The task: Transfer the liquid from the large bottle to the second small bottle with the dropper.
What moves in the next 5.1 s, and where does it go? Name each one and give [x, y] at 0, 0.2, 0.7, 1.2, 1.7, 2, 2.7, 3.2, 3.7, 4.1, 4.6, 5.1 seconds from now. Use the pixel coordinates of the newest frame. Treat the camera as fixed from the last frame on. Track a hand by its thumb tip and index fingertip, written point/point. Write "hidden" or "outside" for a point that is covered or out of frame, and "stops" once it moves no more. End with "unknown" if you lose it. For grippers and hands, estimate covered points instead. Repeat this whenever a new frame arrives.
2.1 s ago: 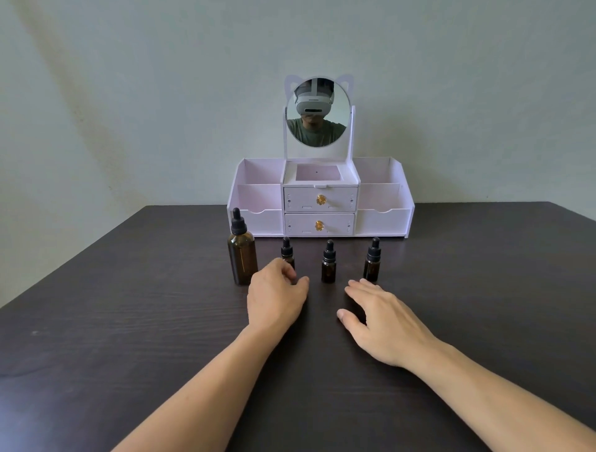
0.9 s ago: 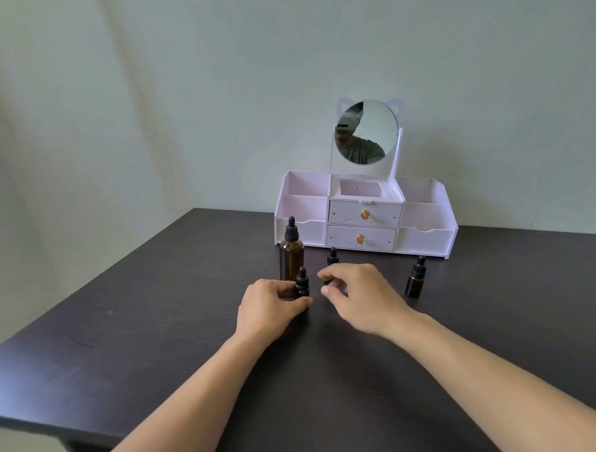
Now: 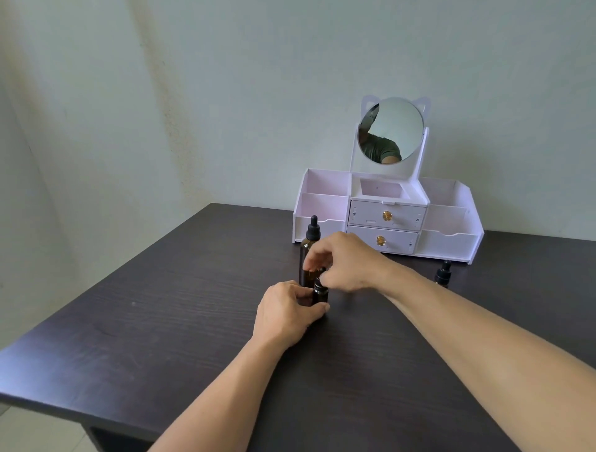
small black-capped dropper: [321, 280] [321, 282] [322, 279] [322, 277] [328, 252] [351, 252] [341, 288] stops
right hand: [327, 275]/[305, 272] [305, 280]/[317, 279] [312, 279]/[310, 275] [307, 279]/[316, 275] [326, 255]/[312, 248] [345, 255]/[345, 248] [340, 290]/[346, 287] [340, 287]/[347, 279] [305, 218]/[312, 222] [314, 217]/[308, 219] [305, 225]/[314, 214] [318, 231]/[314, 206]

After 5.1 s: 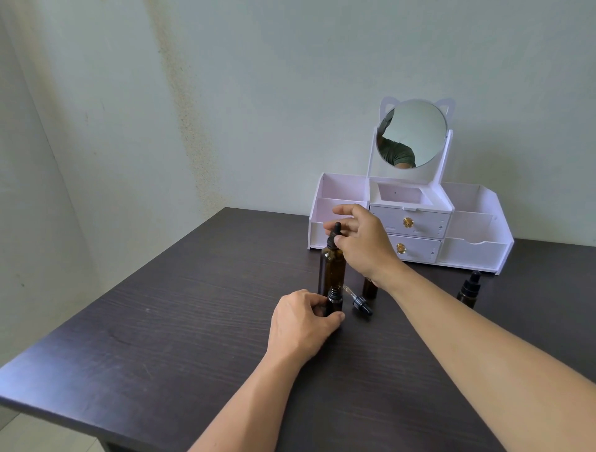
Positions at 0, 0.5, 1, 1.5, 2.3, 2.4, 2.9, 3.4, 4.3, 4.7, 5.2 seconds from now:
large black-capped dropper: [335, 240] [336, 230] [337, 230] [337, 223] [351, 208] [349, 220] [345, 239] [345, 241] [341, 219] [339, 230] [337, 235]
right hand: [337, 238]/[332, 212] [337, 229]/[336, 205] [336, 216]/[335, 213] [335, 209]/[335, 205] [349, 191]/[351, 188] [346, 203]/[348, 200] [342, 221]/[343, 223] [341, 225]/[344, 227] [340, 204]/[343, 204] [339, 216]/[340, 218] [337, 219]/[339, 222]

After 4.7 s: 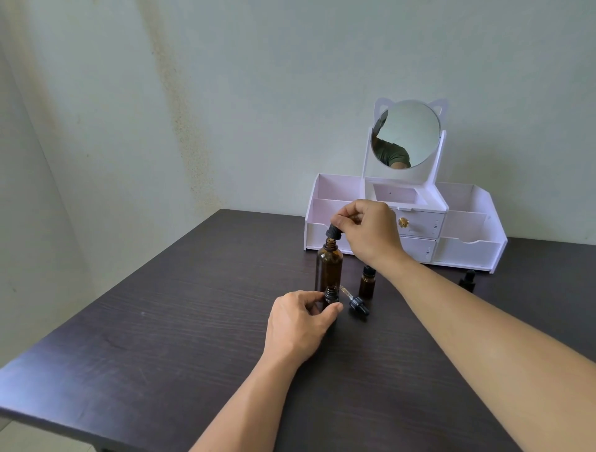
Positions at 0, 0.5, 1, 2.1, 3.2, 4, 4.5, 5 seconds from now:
large black-capped dropper: [334, 231] [333, 235] [341, 199] [344, 239] [357, 193] [349, 188] [335, 222] [329, 240]
right hand: [334, 216]/[336, 219] [333, 220]/[335, 222] [340, 182]/[343, 183] [340, 221]/[345, 226] [355, 173]/[362, 176] [348, 166]/[355, 170] [335, 207]/[335, 208] [323, 225]/[326, 224]

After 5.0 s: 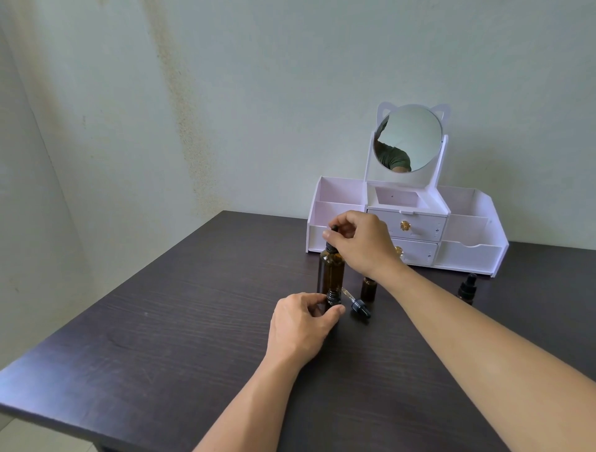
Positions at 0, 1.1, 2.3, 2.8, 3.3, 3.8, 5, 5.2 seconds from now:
large black-capped dropper: [332, 242] [336, 237] [345, 241] [341, 244] [357, 191] [339, 223] [334, 243] [333, 240]
right hand: [326, 228]/[329, 227] [331, 222]/[331, 229] [337, 221]/[337, 229] [333, 224]/[335, 233] [356, 171]/[356, 178] [335, 205]/[334, 213] [324, 226]/[329, 232] [326, 225]/[328, 227]

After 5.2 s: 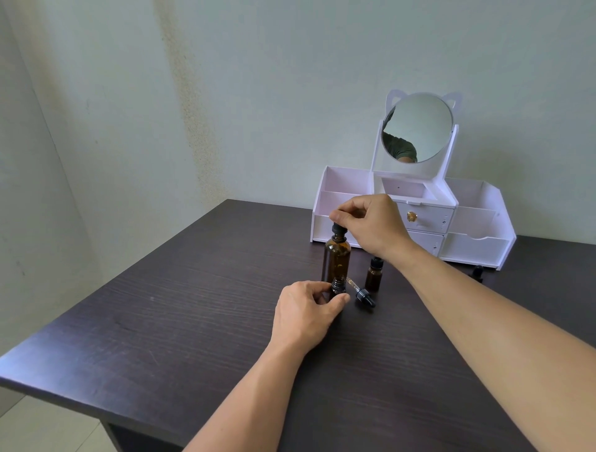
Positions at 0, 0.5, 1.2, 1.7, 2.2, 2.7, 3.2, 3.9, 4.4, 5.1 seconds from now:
large black-capped dropper: [339, 228] [359, 178] [350, 228] [352, 229] [371, 174] [344, 213] [343, 217] [357, 201] [350, 228] [355, 216]
left hand: [347, 289]/[337, 281] [348, 290]/[340, 286] [348, 289]/[339, 284] [348, 289]/[341, 284] [349, 291]/[342, 294] [348, 289]/[338, 282] [349, 289]/[338, 283] [349, 290]/[341, 292] [349, 290]/[342, 287] [349, 290]/[341, 287]
right hand: [333, 214]/[334, 216] [357, 158]/[356, 165] [342, 209]/[343, 215] [344, 210]/[346, 217] [373, 154]/[371, 161] [340, 193]/[338, 202] [337, 199]/[338, 207] [350, 180]/[352, 189] [341, 207]/[344, 215] [347, 197]/[349, 203]

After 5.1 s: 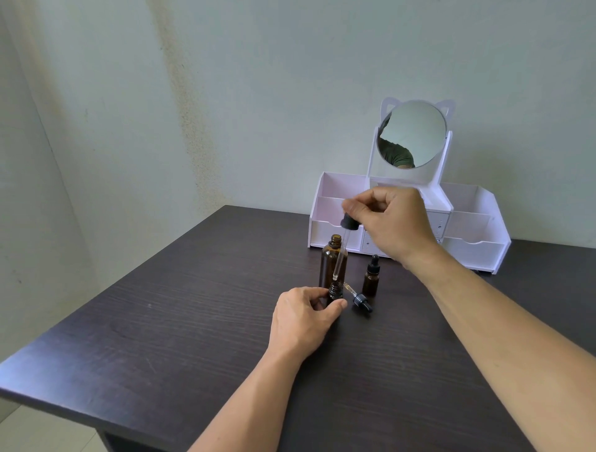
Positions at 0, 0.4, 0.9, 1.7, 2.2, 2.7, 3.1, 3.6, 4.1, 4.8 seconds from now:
small black-capped dropper: [359, 300] [359, 300] [359, 300] [359, 299] [373, 281] [353, 272] [337, 281] stops
large black-capped dropper: [350, 222] [357, 181] [335, 238] stops
left hand: [346, 296]/[338, 292] [345, 296]/[337, 292] [344, 294]/[332, 285] [345, 296]/[335, 291] [345, 296]/[332, 288] [345, 297]/[329, 285] [343, 301]/[328, 288] [342, 303]/[332, 299] [342, 305]/[334, 305] [342, 303]/[331, 293]
right hand: [343, 203]/[345, 210] [356, 160]/[357, 168] [328, 218]/[331, 223] [351, 295]/[361, 288] [370, 286]/[372, 278] [354, 276]/[345, 261] [341, 280]/[325, 268] [325, 287]/[331, 275] [334, 289]/[336, 278] [335, 285]/[327, 257]

